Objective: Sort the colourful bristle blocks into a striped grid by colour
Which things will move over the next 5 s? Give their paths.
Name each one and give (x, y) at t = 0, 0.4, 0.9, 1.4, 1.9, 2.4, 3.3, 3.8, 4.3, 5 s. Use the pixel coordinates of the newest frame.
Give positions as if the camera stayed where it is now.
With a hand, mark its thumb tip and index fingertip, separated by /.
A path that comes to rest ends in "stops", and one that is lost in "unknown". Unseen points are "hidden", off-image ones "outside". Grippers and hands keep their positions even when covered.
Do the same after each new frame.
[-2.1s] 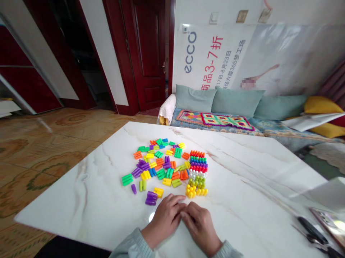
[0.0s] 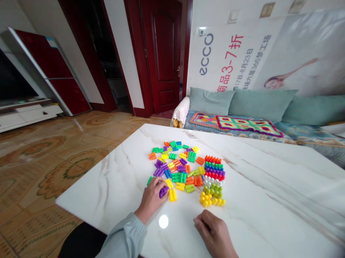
purple multi-peg block: (163, 191) (165, 168) (153, 197) (153, 197) (153, 197) (154, 199) hidden hidden hidden hidden
purple multi-peg block: (159, 171) (160, 171) (161, 170) (166, 168) (166, 159) (170, 180) (172, 178) (172, 180) (174, 185) (175, 185)
green three-peg block: (150, 181) hidden hidden hidden (153, 185) (158, 172) stops
left hand: (164, 190)/(167, 189) (168, 167)/(171, 160) (160, 179)/(161, 163) (163, 173)/(168, 167) (170, 164)/(169, 154) (166, 202)/(167, 187) (170, 185)/(175, 185) (169, 188)/(176, 186) (173, 190)/(178, 182) (169, 189)/(175, 186)

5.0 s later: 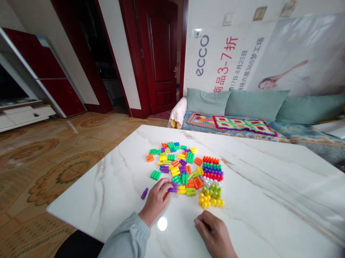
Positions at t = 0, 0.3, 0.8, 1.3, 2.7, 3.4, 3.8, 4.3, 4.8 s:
left hand: (167, 191)/(174, 188) (167, 191)/(172, 190) (169, 187)/(169, 184) (164, 185)/(166, 183) (166, 188)/(168, 183) (166, 190)/(171, 182) (168, 190)/(170, 175) (170, 190)/(175, 185) (171, 190)/(176, 187)

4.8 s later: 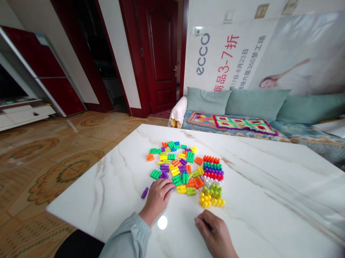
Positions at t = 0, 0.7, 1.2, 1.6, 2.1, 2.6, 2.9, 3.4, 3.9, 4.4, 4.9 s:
yellow three-peg block: (163, 156) (163, 156) (163, 156) (163, 156) (163, 156) (163, 156) (163, 156) (163, 155) (165, 160) (168, 165) (174, 173)
left hand: (171, 189)/(176, 187) (171, 189)/(176, 186) (171, 189)/(176, 186) (171, 188)/(176, 186) (171, 189)/(176, 186) (172, 188)/(176, 186) (171, 187)/(176, 186) (163, 158)/(165, 154) (166, 156)/(166, 152) (165, 159)/(168, 157) (173, 171)/(173, 169)
right hand: (196, 217)/(199, 228) (196, 217)/(199, 228) (196, 217)/(198, 228) (171, 218)/(171, 221) (172, 211)/(177, 219) (179, 210)/(187, 216) (167, 202)/(177, 212) (166, 199)/(170, 208) (165, 198)/(170, 206) (167, 196)/(169, 203) (170, 190)/(170, 191)

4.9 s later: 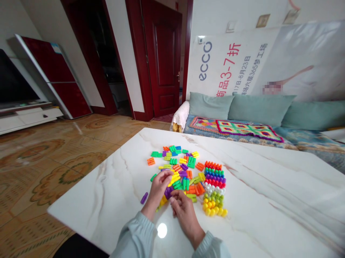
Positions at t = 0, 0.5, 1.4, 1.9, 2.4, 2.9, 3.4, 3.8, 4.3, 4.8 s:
lime peg block: (165, 167) hidden hidden hidden (170, 164) (175, 173) (182, 188) (183, 190) (181, 192) (181, 192)
left hand: (173, 176)/(173, 174) (165, 165)/(169, 161) (166, 162)/(169, 160) (170, 170)/(174, 162) (168, 169)/(174, 165) (173, 174)/(174, 167) (179, 189)/(181, 186) (178, 189)/(181, 185) (172, 184)/(171, 172) (175, 186)/(178, 179)
right hand: (170, 197)/(170, 198) (169, 197)/(168, 202) (169, 197)/(169, 203) (168, 197)/(169, 203) (168, 198)/(169, 203) (171, 195)/(171, 194) (181, 191)/(179, 192) (181, 192)/(179, 193) (184, 192)/(189, 184) (175, 219)/(172, 229)

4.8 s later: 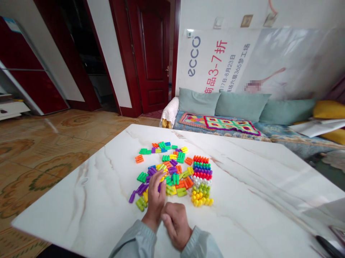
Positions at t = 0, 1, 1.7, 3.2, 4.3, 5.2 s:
left hand: (165, 182)/(168, 175) (181, 192)/(186, 183) stops
right hand: (164, 214)/(162, 224) (165, 210)/(165, 221) (165, 208)/(166, 220) (166, 208)/(163, 219) (167, 208)/(166, 220) (166, 207)/(167, 219)

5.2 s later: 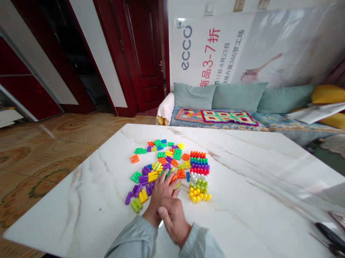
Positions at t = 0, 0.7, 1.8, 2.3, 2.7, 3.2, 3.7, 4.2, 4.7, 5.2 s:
striped grid of blocks: (199, 176) (199, 176) (174, 170) (167, 165) (165, 167) (163, 168) (157, 168) (149, 164) (151, 164) hidden
yellow two-peg block: (143, 196) (143, 196) (136, 207) (136, 205) (136, 208) (137, 212) hidden hidden hidden hidden
lime two-peg block: (136, 205) (136, 205) (128, 214) (128, 212) (129, 216) (130, 220) hidden hidden hidden hidden
green three-peg block: (136, 177) (136, 177) (136, 177) (136, 177) (121, 183) hidden hidden hidden hidden hidden
wide green block: (178, 154) (178, 154) (168, 150) (169, 148) hidden hidden hidden hidden hidden hidden
left hand: (177, 188)/(182, 179) (186, 198)/(182, 175) (166, 179)/(169, 171) (186, 181)/(190, 176) (187, 155)/(187, 149) (168, 150)/(169, 150) (182, 176)/(182, 167) (170, 172)/(169, 164) (167, 188)/(173, 179) (176, 160)/(177, 152)
right hand: (160, 207)/(163, 219) (214, 157)/(213, 155) (180, 187)/(185, 170) (204, 167)/(200, 165) (184, 168)/(189, 161) (168, 178)/(173, 162) (198, 167)/(192, 165) (197, 167)/(191, 165) stops

